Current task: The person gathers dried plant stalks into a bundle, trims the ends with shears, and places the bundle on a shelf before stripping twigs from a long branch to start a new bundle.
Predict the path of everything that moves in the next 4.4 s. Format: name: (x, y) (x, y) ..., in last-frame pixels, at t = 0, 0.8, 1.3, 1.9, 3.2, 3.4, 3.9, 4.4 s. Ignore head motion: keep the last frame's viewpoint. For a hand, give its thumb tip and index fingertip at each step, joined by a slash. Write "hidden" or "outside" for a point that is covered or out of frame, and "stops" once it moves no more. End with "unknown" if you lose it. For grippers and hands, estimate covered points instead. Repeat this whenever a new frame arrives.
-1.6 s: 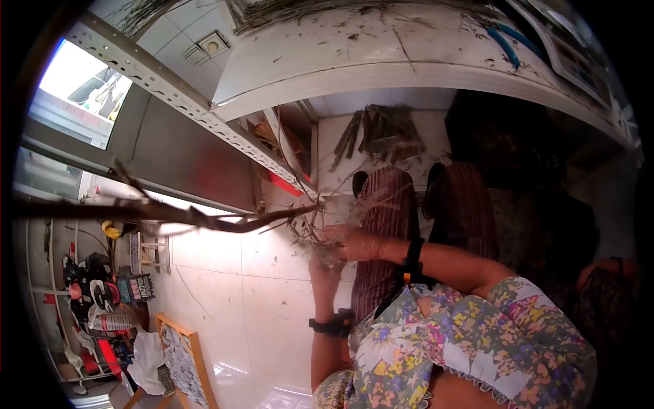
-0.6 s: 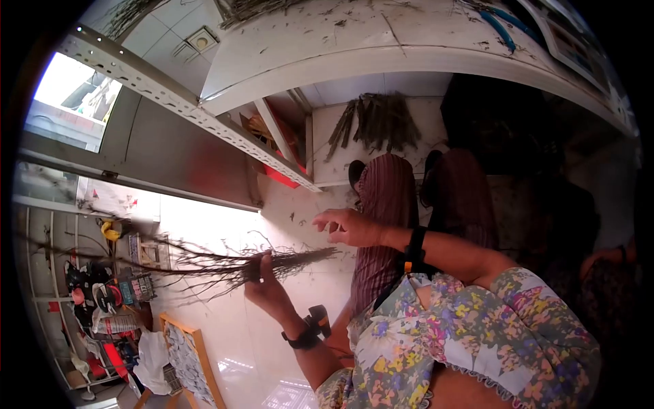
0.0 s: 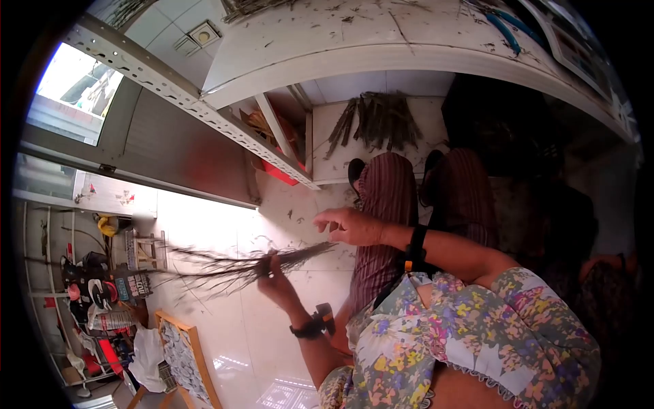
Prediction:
bundle of dried stalks: (262, 267) (249, 279) (252, 282) (255, 280) (281, 265) (307, 244) (311, 257) (252, 282)
left hand: (275, 257)/(274, 253) (256, 267)/(247, 260) (260, 265)/(255, 261) (264, 270)/(256, 265) (299, 259)/(278, 243) (331, 248)/(300, 222) (331, 261)/(313, 233) (267, 267)/(244, 262)
right hand: (332, 239)/(317, 224) (333, 239)/(318, 226) (333, 240)/(319, 228) (332, 241)/(320, 231) (332, 248)/(319, 236) (332, 252)/(316, 237) (333, 253)/(315, 243) (333, 243)/(316, 231)

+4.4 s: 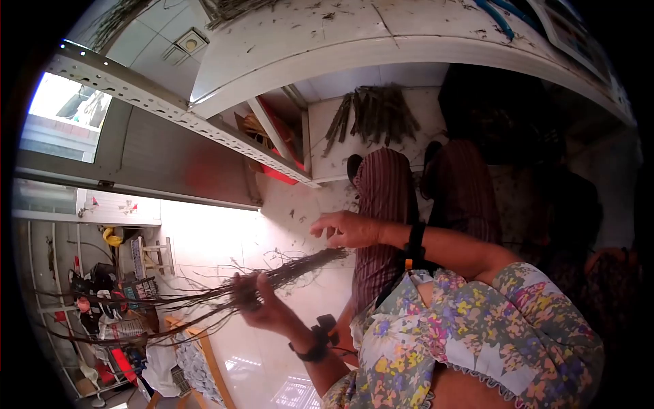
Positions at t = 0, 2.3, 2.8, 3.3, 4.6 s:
bundle of dried stalks: (251, 288) hidden (376, 225) (438, 206) (384, 56)

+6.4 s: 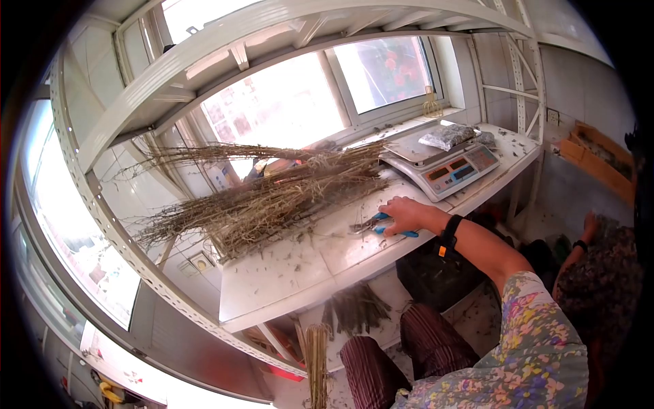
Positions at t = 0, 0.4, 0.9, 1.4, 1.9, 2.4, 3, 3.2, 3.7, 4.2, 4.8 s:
bundle of dried stalks: hidden (317, 380) (281, 376) (253, 318) (298, 289) (315, 276) (329, 284) (335, 283) (326, 269) (326, 270) (330, 272)
blue-handled shears: (386, 224) (382, 234) (395, 236) (412, 218) (392, 280) (367, 279) (374, 286) (376, 290) (371, 274) (373, 280) (372, 284)

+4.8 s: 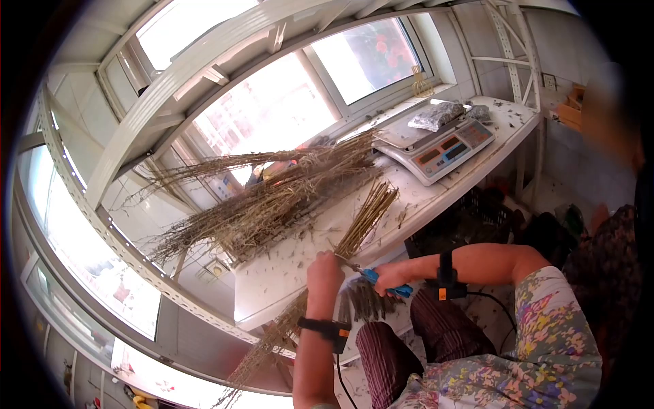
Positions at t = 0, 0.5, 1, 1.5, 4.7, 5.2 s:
bundle of dried stalks: (327, 267) (328, 267) (322, 320) (311, 382) hidden hidden
blue-handled shears: (369, 274) (382, 289) (403, 278) (375, 219) hidden hidden
left hand: (334, 267)/(332, 262) (331, 268)/(330, 260) (317, 328)/(315, 324) outside unknown
right hand: (379, 294)/(383, 293) (390, 310)/(392, 311) (415, 292)/(407, 274) (388, 228)/(384, 205) unknown

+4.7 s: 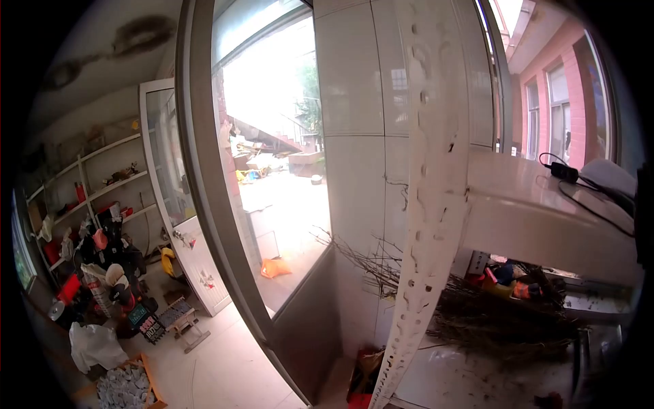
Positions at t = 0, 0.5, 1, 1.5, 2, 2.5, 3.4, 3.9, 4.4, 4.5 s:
bundle of dried stalks: hidden hidden hidden outside outside (514, 404) outside (512, 407) stops
blue-handled shears: hidden hidden (544, 400) (551, 391) outside outside outside outside outside outside

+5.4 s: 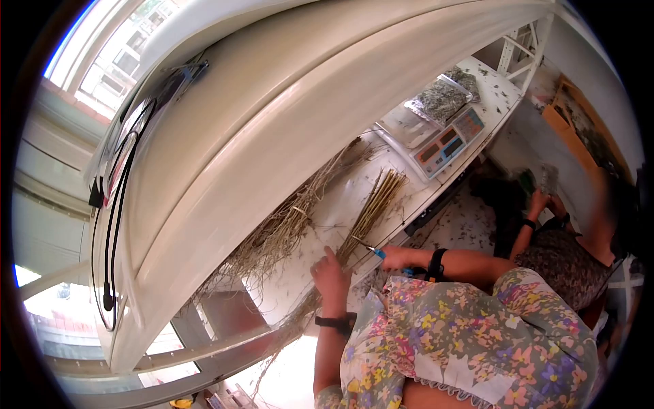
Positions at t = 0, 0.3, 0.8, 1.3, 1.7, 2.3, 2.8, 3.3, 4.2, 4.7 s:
left hand: (348, 272)/(328, 250) (336, 268)/(334, 266) (340, 270)/(338, 270) (340, 269)/(337, 270) (336, 265)/(336, 268) (336, 265)/(336, 268) stops
right hand: (383, 270)/(390, 268) (385, 273)/(390, 268) (385, 269)/(397, 268) (391, 265)/(393, 266) (392, 263)/(394, 263) (393, 260)/(400, 262) (400, 262)/(404, 259) (391, 268)/(397, 264) (394, 268)/(401, 267) (389, 270)/(389, 262)

